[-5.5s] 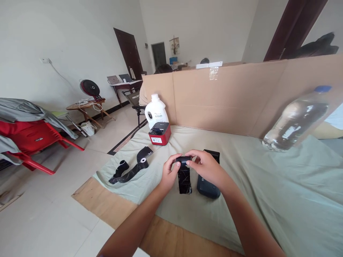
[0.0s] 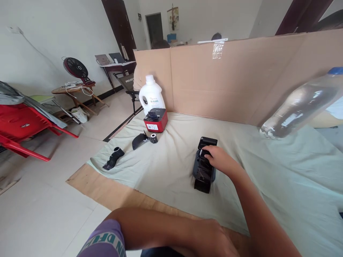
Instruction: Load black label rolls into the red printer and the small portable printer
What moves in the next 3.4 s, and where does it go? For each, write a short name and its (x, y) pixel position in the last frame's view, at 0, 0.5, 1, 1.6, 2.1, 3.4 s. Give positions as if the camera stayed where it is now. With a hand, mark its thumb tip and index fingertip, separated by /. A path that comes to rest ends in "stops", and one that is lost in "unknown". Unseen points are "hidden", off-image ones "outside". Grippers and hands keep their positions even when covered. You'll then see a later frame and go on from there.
left hand: outside (229, 246)/(226, 241) (207, 177)/(195, 166) (205, 176)/(196, 180) (205, 175)/(199, 184) (204, 161)/(202, 166)
right hand: (206, 156)/(200, 153) (210, 146)/(209, 143) (212, 147)/(211, 144) (212, 150)/(210, 147) (211, 151)/(210, 148) (211, 159)/(211, 153)

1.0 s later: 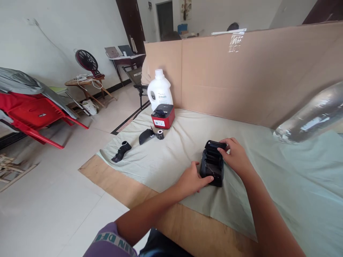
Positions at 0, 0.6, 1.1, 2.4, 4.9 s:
small dark portable printer: (212, 166) (212, 166) (212, 168) (212, 164) (299, 165)
red printer with black lid: (163, 116) (163, 116) (163, 116) (163, 116) (211, 147)
left hand: (213, 178)/(200, 165) (210, 177)/(200, 179) (211, 176)/(204, 184) (211, 161)/(208, 166) (202, 151)/(199, 138)
right hand: (219, 148)/(218, 144) (219, 150)/(218, 148) (219, 151)/(218, 148) (218, 159)/(218, 153) unknown

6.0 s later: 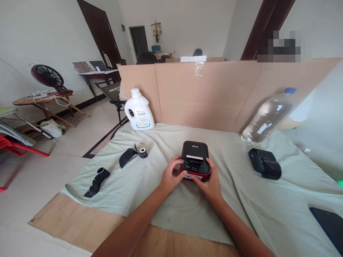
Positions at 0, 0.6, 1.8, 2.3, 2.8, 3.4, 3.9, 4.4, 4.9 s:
red printer with black lid: (195, 162) (194, 160) (189, 162) (186, 162) (189, 164) (195, 164) stops
black label roll: (143, 152) (143, 152) (143, 152) (143, 152) (139, 152) (192, 162) (193, 155) (195, 160) hidden
black label roll: hidden hidden (128, 156) (123, 165) stops
left hand: (185, 171)/(183, 164) (184, 170)/(184, 162) (186, 171)/(185, 160) (185, 170)/(185, 160) (185, 171)/(185, 160) (184, 176)/(186, 163) (189, 178)/(192, 170) (187, 180)/(191, 175) (186, 177)/(186, 175)
right hand: (194, 174)/(206, 159) (210, 158)/(205, 149) (131, 160)/(132, 160) (129, 165)/(134, 158) (135, 154)/(140, 153) (194, 161)/(189, 158) (194, 155)/(190, 154) (207, 139)/(205, 139) (208, 157)/(208, 145)

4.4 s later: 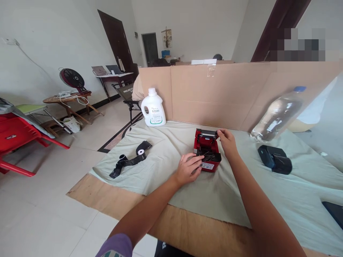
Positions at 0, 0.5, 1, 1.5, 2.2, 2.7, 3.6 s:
small dark portable printer: (274, 159) (274, 159) (274, 159) (274, 159) (274, 159) (274, 159) (252, 157)
red printer with black lid: (207, 153) (208, 152) (207, 151) (206, 153) (161, 126) (159, 128) (163, 129)
left hand: (200, 168)/(203, 163) (199, 165)/(199, 163) (200, 162)/(199, 153) (201, 163)/(194, 145) (156, 125)/(157, 121) (152, 125)/(153, 122) (186, 184)/(191, 172)
right hand: (218, 133)/(216, 133) (218, 150)/(219, 139) (217, 152)/(216, 140) (222, 153)/(217, 146) (163, 134)/(169, 120) unknown

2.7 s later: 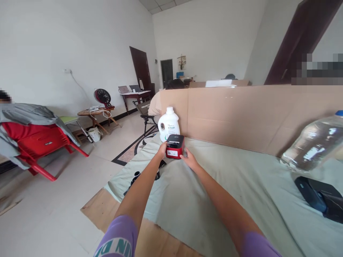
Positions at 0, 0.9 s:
small dark portable printer: (319, 197) (290, 191)
left hand: (168, 142)/(168, 139) (205, 218)/(210, 202)

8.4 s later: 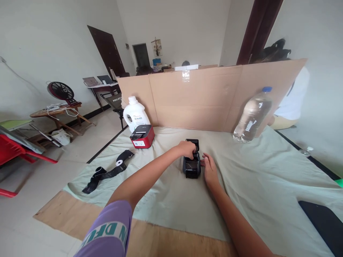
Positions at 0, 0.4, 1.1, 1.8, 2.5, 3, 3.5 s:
black label roll: (192, 156) (149, 151) (118, 170) (108, 176) (112, 173) stops
black label roll: (100, 172) (100, 172) (100, 172) (100, 172) (100, 172) (85, 163) (187, 150)
left hand: (192, 158)/(194, 154) (151, 154)/(148, 149) (123, 172)/(118, 170) (110, 174)/(104, 169) (110, 178)/(109, 167) (96, 161)/(90, 162) (185, 150)/(185, 151)
right hand: (206, 156)/(203, 153) (208, 156)/(204, 155) (205, 156)/(204, 155) (203, 157)/(203, 155) (203, 157)/(203, 155) (203, 157)/(203, 156) (190, 153)/(187, 149)

